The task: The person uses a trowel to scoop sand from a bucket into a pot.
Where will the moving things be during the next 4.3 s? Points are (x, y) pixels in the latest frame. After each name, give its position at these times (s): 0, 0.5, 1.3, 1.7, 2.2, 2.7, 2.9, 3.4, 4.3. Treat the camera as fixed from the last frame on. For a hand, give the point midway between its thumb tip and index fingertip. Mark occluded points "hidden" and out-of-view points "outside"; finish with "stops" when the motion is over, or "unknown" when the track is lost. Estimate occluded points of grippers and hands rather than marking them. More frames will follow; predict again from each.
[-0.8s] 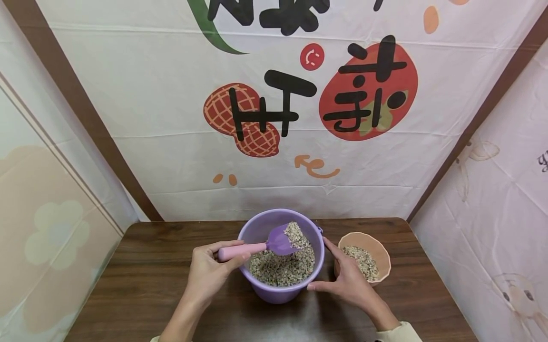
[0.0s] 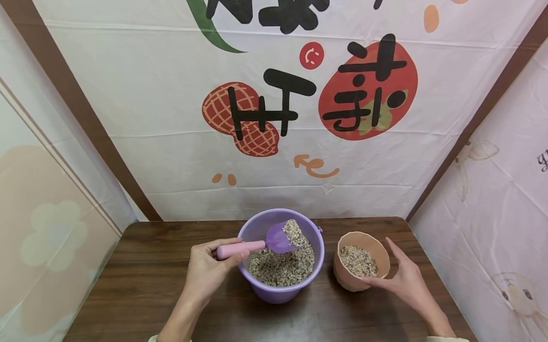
purple trowel with pink handle: (265, 244) (279, 242) (328, 251) (331, 251) (330, 244) (331, 238) (333, 238) (329, 240) (269, 242)
left hand: (234, 246) (249, 244) (302, 247) (307, 247) (309, 242) (316, 241) (317, 243) (307, 243) (239, 243)

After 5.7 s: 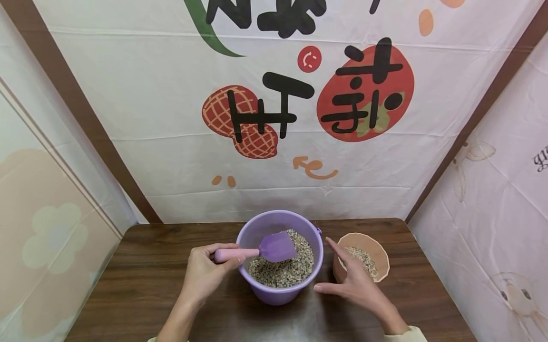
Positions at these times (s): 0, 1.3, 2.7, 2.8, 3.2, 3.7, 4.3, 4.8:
purple trowel with pink handle: (259, 252) (257, 252) (277, 246) (279, 249) (278, 251) (269, 246) (269, 245) (282, 241)
left hand: (230, 250) (234, 249) (255, 244) (255, 246) (250, 249) (238, 246) (238, 245) (252, 241)
right hand: (309, 261) (303, 260) (303, 259) (302, 259) (302, 260) (302, 259) (325, 257) (364, 258)

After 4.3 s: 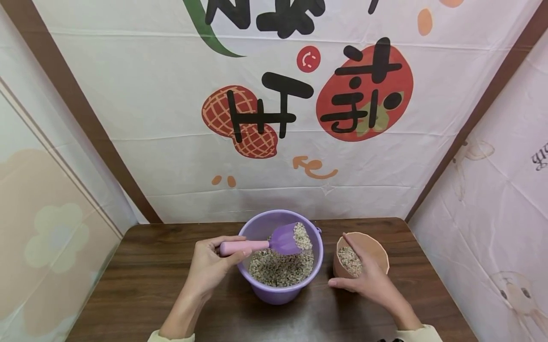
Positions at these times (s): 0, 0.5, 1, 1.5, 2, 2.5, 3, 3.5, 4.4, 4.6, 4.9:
purple trowel with pink handle: (269, 244) (282, 240) (310, 245) (334, 248) (344, 251) (348, 254) (352, 253) (326, 242) (207, 223) (200, 235) (194, 250)
left hand: (238, 244) (252, 241) (282, 244) (308, 246) (323, 247) (332, 254) (337, 256) (298, 244) (176, 234) (170, 245) (167, 260)
right hand: (325, 256) (364, 257) (366, 264) stops

